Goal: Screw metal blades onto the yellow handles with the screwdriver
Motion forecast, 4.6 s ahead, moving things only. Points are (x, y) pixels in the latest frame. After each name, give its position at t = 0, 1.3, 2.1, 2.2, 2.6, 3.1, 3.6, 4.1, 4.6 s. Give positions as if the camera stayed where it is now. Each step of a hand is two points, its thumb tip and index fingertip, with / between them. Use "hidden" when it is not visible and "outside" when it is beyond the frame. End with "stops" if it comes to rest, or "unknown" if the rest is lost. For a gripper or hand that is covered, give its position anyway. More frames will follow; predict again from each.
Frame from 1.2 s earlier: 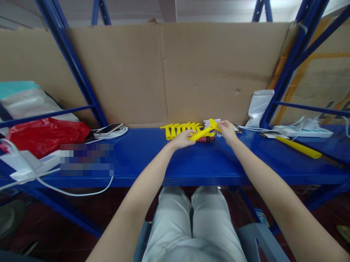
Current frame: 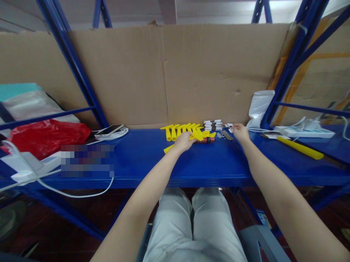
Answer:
metal scraper blade: (227, 135) (227, 135) (203, 127) (198, 129) (196, 133) (198, 132) (198, 130) (200, 133) (208, 141)
left hand: (195, 139)/(192, 136) (195, 140)/(193, 138) (192, 138)/(190, 136) (192, 138)/(190, 136) (192, 138)/(191, 134) (192, 137)/(191, 131) (192, 137)/(197, 129) (195, 138)/(199, 131) (200, 142)/(205, 138)
right hand: (232, 128)/(230, 126) (223, 132)/(232, 133) (209, 128)/(212, 131) (205, 130)/(207, 132) (201, 134)/(203, 137) (199, 136)/(203, 140) (198, 134)/(203, 138) (199, 136)/(203, 138) (202, 131)/(205, 136)

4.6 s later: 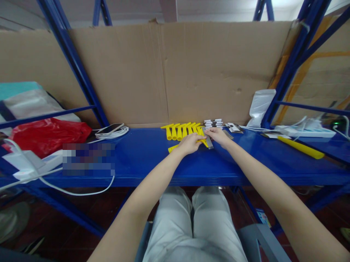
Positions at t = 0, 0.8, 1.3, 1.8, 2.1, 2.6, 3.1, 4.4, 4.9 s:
metal scraper blade: (208, 140) (201, 134) (201, 134) (201, 134) (201, 134) (201, 135) (202, 135) (203, 138) (204, 139)
yellow clamp plate: hidden (213, 134) (214, 135) (215, 136) (215, 136) (216, 135) (218, 121) (205, 134) (201, 136)
left hand: (200, 141)/(205, 137) (196, 138)/(200, 132) (196, 138)/(200, 133) (196, 138)/(200, 132) (196, 139)/(200, 132) (196, 139)/(200, 133) (196, 139)/(200, 133) (196, 141)/(196, 131) (197, 141)/(196, 134)
right hand: (202, 130)/(206, 135) (218, 134)/(214, 133) (215, 138)/(209, 136) (217, 138)/(215, 139) (216, 140)/(219, 141) (220, 140)/(221, 140) (225, 121)/(223, 119) (203, 131)/(203, 124) (200, 132)/(199, 128)

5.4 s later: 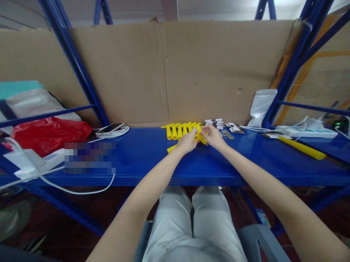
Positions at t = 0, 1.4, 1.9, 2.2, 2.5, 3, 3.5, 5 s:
metal scraper blade: (204, 138) (206, 136) (207, 138) (207, 138) (207, 138) (208, 141) (210, 143) (209, 137)
yellow clamp plate: (202, 135) (203, 135) (204, 137) (204, 137) (204, 138) (206, 140) (208, 142) (207, 136)
small metal screw: hidden hidden hidden hidden (219, 136) (212, 132) (206, 135) hidden
left hand: (198, 140)/(198, 134) (198, 139)/(201, 132) (200, 142)/(203, 137) (200, 142)/(203, 138) (200, 143)/(203, 139) (200, 144)/(203, 140) (202, 145)/(206, 141) (200, 139)/(204, 134)
right hand: (202, 132)/(201, 129) (203, 130)/(205, 134) (226, 137)/(220, 134) (223, 137)/(218, 137) (219, 138)/(218, 140) (211, 132)/(211, 133) (205, 134)/(206, 136) (202, 134)/(206, 136)

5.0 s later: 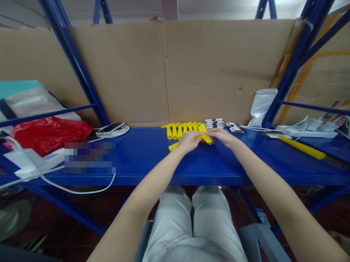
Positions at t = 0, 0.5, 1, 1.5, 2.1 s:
yellow scraper handle: (189, 141) (188, 142) (187, 141) (185, 136) (181, 137)
metal scraper blade: (209, 137) (207, 137) hidden hidden (180, 116)
yellow clamp plate: (207, 136) (205, 135) (203, 133) (195, 126) (181, 118)
left hand: (200, 138)/(205, 134) (198, 139)/(202, 129) (196, 139)/(200, 130) (193, 130)/(195, 121) (186, 125)/(185, 125)
right hand: (202, 133)/(207, 135) (199, 135)/(207, 137) (210, 128)/(207, 130) (225, 135)/(223, 136) (225, 136)/(221, 135)

